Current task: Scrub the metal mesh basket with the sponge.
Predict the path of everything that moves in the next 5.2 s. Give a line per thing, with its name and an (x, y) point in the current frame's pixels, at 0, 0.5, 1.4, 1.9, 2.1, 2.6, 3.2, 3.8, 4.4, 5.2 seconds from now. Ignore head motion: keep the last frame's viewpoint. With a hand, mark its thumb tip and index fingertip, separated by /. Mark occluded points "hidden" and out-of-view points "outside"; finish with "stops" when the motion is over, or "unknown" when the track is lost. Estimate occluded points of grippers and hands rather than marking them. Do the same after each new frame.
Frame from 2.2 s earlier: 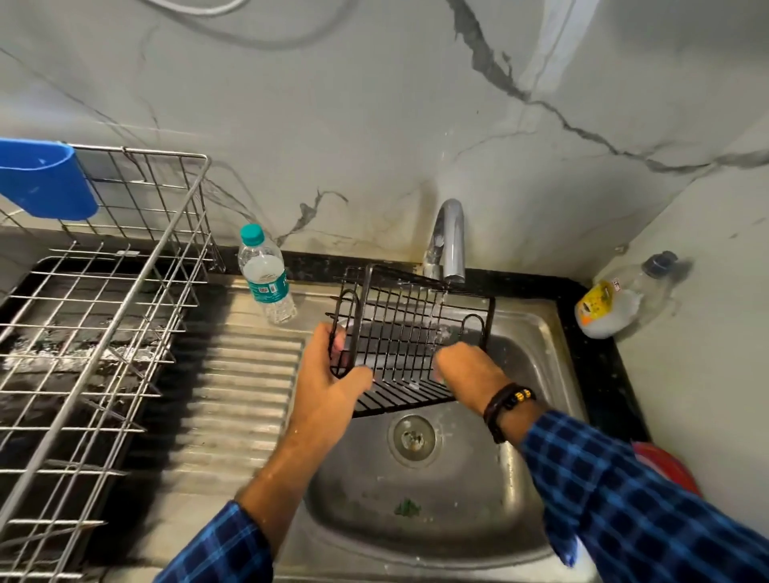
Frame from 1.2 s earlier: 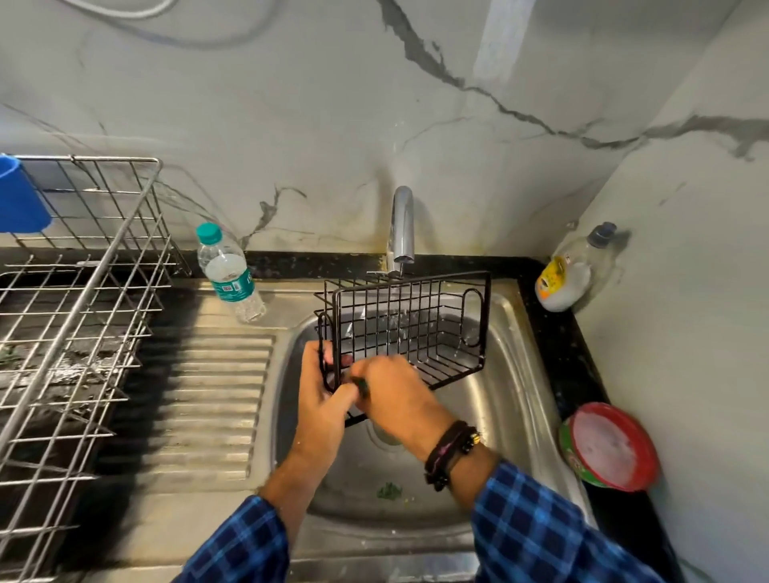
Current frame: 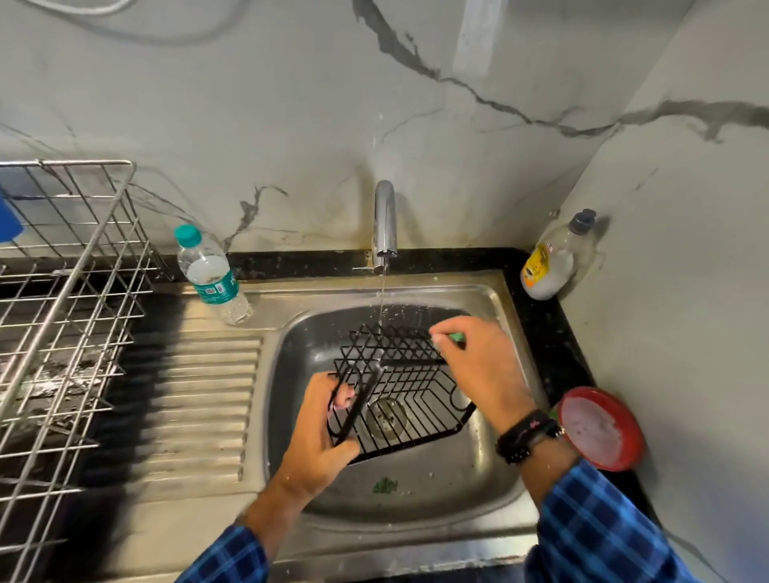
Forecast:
black wire mesh basket: (399, 392) (400, 392) (404, 375) (408, 405) (413, 414) (405, 407) (407, 401) (396, 399) (402, 383) (432, 383)
small green sponge: (455, 339) (406, 345) (454, 332) (436, 363) (437, 364) (436, 374) (430, 383) (432, 381) hidden hidden
left hand: (355, 447)/(349, 400) (352, 445)/(349, 398) (366, 420)/(380, 369) (355, 439)/(374, 421) (358, 449)/(377, 430) (307, 416)/(348, 371) (325, 382)/(346, 386) (316, 365)/(325, 392) (308, 361)/(313, 390) (332, 353)/(339, 381)
right hand: (436, 332)/(429, 326) (409, 340)/(403, 337) (459, 324)/(447, 316) (430, 354)/(424, 361) (438, 357)/(429, 370) (439, 364)/(455, 394) (435, 366)/(443, 390) (439, 370)/(436, 371) (404, 382)/(391, 372) (353, 331)/(344, 328)

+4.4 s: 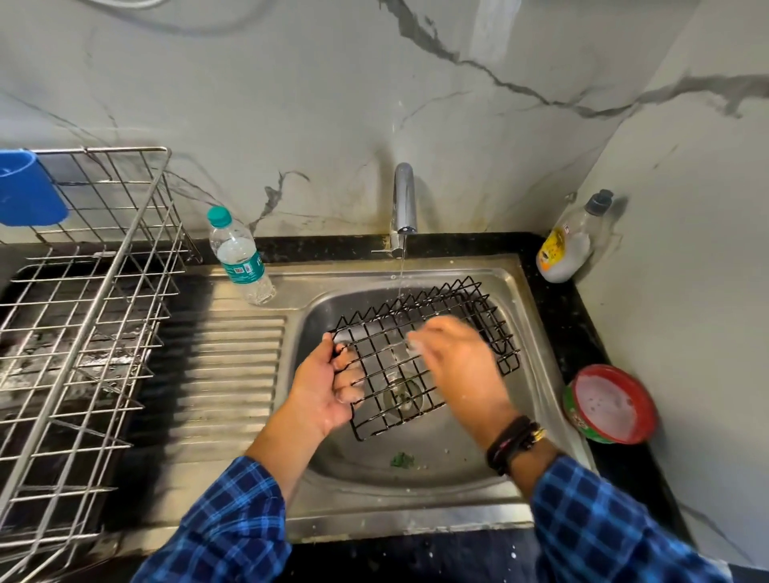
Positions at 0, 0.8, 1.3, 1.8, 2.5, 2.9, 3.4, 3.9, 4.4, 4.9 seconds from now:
black wire mesh basket: (421, 356) (450, 355) (417, 324) (411, 317) (411, 330) (419, 334) (428, 350) (404, 318) (403, 319) (410, 321)
small green sponge: hidden hidden (365, 368) (392, 340) (482, 278) (479, 264) (463, 277) (447, 289) (399, 285) (478, 272)
left hand: (332, 335)/(337, 360) (355, 328)/(361, 352) (330, 316)/(344, 336) (324, 316)/(336, 332) (327, 320)/(334, 345) (333, 318)/(344, 335) (346, 313)/(360, 336) (345, 292)/(369, 320) (348, 298)/(371, 339) (346, 300)/(361, 348)
right hand: (423, 354)/(411, 344) (376, 303)/(367, 301) (383, 397)/(367, 390) (408, 361)/(397, 355) (483, 276)/(475, 272) (481, 258)/(471, 255) (473, 261)/(462, 262) (458, 279)/(452, 280) (398, 283)/(397, 285) (488, 267)/(478, 270)

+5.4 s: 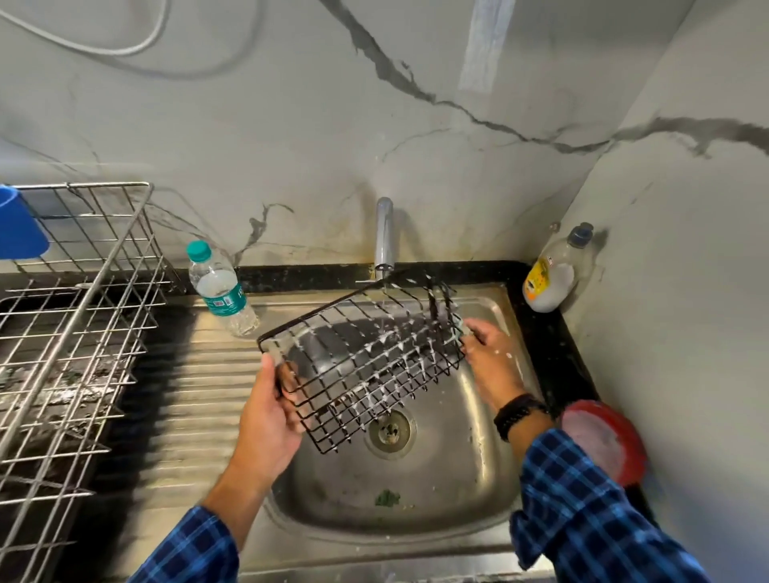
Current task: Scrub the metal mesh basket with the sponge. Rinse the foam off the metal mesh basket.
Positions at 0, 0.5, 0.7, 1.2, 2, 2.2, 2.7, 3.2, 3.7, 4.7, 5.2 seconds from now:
black wire mesh basket: (367, 358) (362, 365) (352, 343) (359, 364) (350, 380) (359, 376) (373, 363) (376, 368) (370, 378) (398, 329) (383, 315)
small green sponge: (446, 317) (431, 330) (424, 335) (363, 367) (380, 374) (379, 380) (390, 402) (430, 382) (463, 338) (607, 441) (607, 441)
left hand: (273, 350)/(299, 378) (267, 366)/(288, 397) (263, 354)/(291, 374) (304, 341)/(334, 364) (313, 325)/(341, 347) (310, 329)/(332, 348) (295, 334)/(311, 348) (285, 352)/(296, 367) (265, 357)/(286, 380) (326, 293)/(335, 313) (317, 280)/(343, 289)
right hand: (465, 334)/(458, 319) (441, 290)/(437, 287) (433, 338)/(427, 335) (369, 386)/(358, 383) (383, 374)/(372, 357) (387, 393)/(381, 387) (402, 402)/(400, 404) (433, 385)/(435, 387) (470, 347)/(470, 340) (451, 311)/(458, 287) (411, 306)/(435, 274)

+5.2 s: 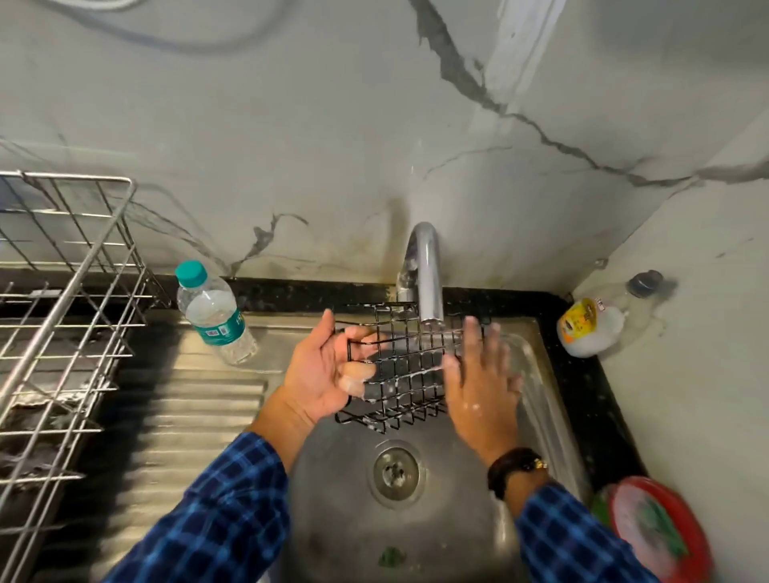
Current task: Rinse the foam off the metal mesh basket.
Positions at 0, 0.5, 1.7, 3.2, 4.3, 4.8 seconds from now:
black wire mesh basket: (415, 367) (417, 367) (409, 398) (389, 365) (423, 379) (404, 368)
left hand: (335, 315)/(370, 333) (334, 319)/(376, 339) (357, 349)/(387, 396) (296, 325)/(318, 343) (329, 337)/(354, 360) (309, 328)/(330, 350)
right hand: (447, 356)/(476, 317) (430, 352)/(449, 316) (390, 395)/(389, 377) (449, 323)/(476, 305) (393, 359)/(431, 312) (415, 340)/(445, 303)

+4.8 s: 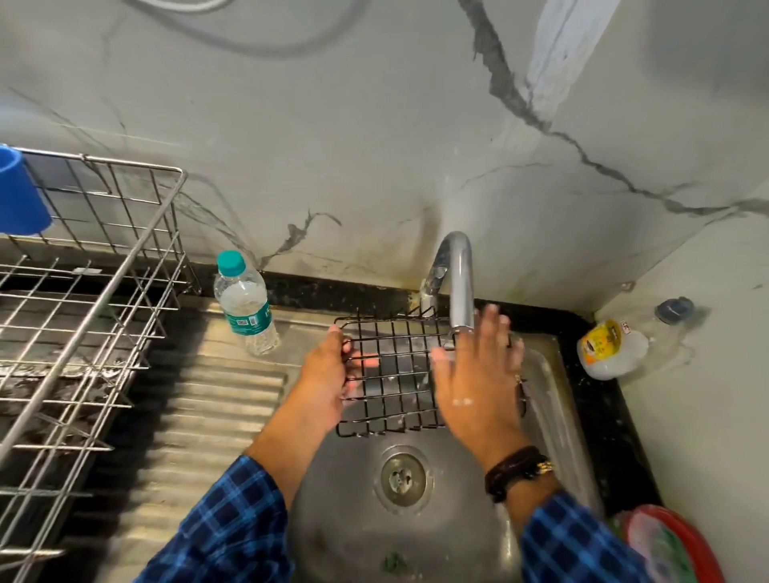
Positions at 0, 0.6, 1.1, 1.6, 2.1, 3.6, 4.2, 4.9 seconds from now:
black wire mesh basket: (427, 373) (449, 360) (462, 340) (447, 362) (419, 386) (421, 351) (417, 356) (422, 385)
left hand: (337, 325)/(356, 349) (351, 310)/(363, 333) (370, 301)/(382, 323) (358, 324)/(368, 337) (323, 346)/(339, 358) (328, 300)/(345, 327) (363, 287)/(385, 321) (442, 289)/(436, 302)
right hand: (441, 346)/(472, 313) (415, 364)/(435, 327) (491, 359)/(520, 322) (470, 369)/(479, 334) (389, 376)/(396, 329) (477, 356)/(512, 317) (447, 361)/(476, 340) (459, 396)/(453, 407)

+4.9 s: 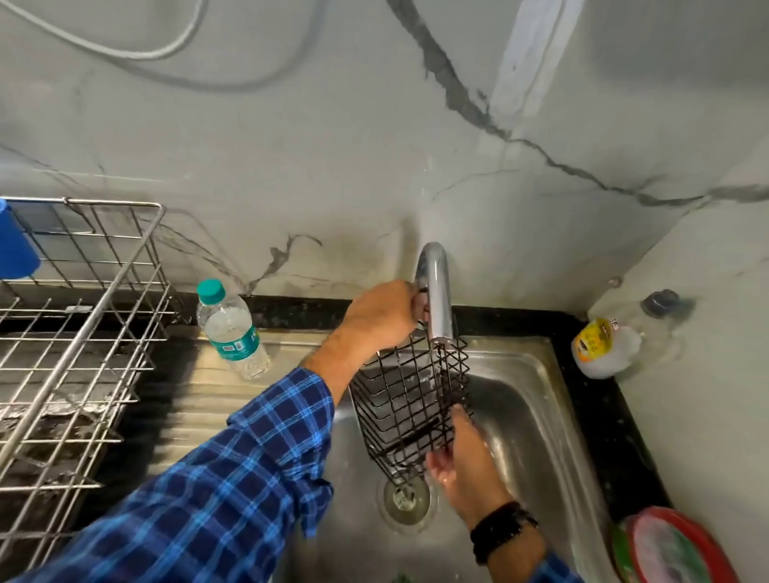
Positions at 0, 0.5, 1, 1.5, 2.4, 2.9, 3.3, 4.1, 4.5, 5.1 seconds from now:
black wire mesh basket: (411, 399) (452, 389) (456, 405) (426, 394) (425, 410) (437, 432) (437, 414) (441, 395) (440, 390) (430, 443)
left hand: (421, 301)/(418, 314) (455, 309)/(450, 318) (453, 320)/(455, 331) (460, 345)/(449, 342) (377, 391)/(389, 413) (378, 405)/(392, 396) (384, 382)/(377, 366) (420, 322)/(421, 348) (425, 335)/(426, 356) (371, 355)/(379, 375)
right hand: (449, 407)/(447, 418) (483, 400)/(519, 404) (429, 379)/(458, 338) (471, 360)/(458, 368) (470, 413)/(475, 395) (488, 409)/(476, 411) (508, 407)/(478, 409) (496, 368)/(516, 328) (394, 443)/(416, 385) (454, 349)/(453, 379)

